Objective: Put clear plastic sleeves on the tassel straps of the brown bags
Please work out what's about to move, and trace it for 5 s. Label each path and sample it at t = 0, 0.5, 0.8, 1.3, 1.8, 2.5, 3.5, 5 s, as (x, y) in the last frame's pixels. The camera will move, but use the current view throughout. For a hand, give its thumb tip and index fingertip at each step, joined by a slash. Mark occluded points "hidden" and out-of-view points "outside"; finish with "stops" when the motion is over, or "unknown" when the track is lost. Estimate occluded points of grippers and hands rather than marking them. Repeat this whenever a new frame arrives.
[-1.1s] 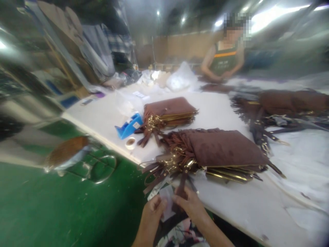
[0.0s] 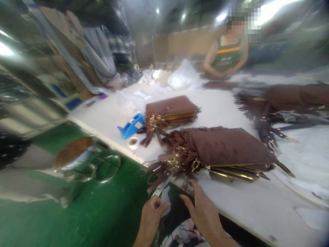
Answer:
clear plastic sleeve: (165, 201) (169, 201) (171, 207) (172, 207) (171, 205) (173, 208) (165, 207) (177, 212)
left hand: (168, 202)/(162, 209) (172, 207)/(165, 212) (170, 203)/(173, 203) (169, 202)/(168, 208) (169, 203)/(168, 208) (169, 206)/(170, 211) (161, 204)/(161, 210) (176, 205)/(178, 204)
right hand: (184, 194)/(188, 182) (175, 201)/(176, 207) (178, 198)/(179, 207) (182, 204)/(183, 213) (183, 200)/(179, 190) (183, 206)/(180, 207) (180, 182)/(183, 189) (180, 191)/(181, 188)

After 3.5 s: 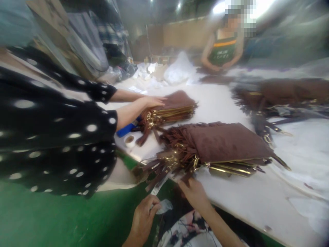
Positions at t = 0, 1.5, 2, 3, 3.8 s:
clear plastic sleeve: (164, 206) (176, 210) (176, 205) hidden (184, 211)
brown bag strap with gold clasp: (186, 178) (183, 183) (184, 182) (187, 189) (186, 182)
left hand: (160, 203)/(160, 208) (176, 204)/(177, 202) (176, 198)/(176, 200) (184, 206)/(183, 200) (187, 195)/(189, 187)
right hand: (179, 179)/(182, 187) (180, 189)/(180, 185) (192, 171)/(191, 168) (196, 168)/(193, 174) (192, 207)/(191, 208)

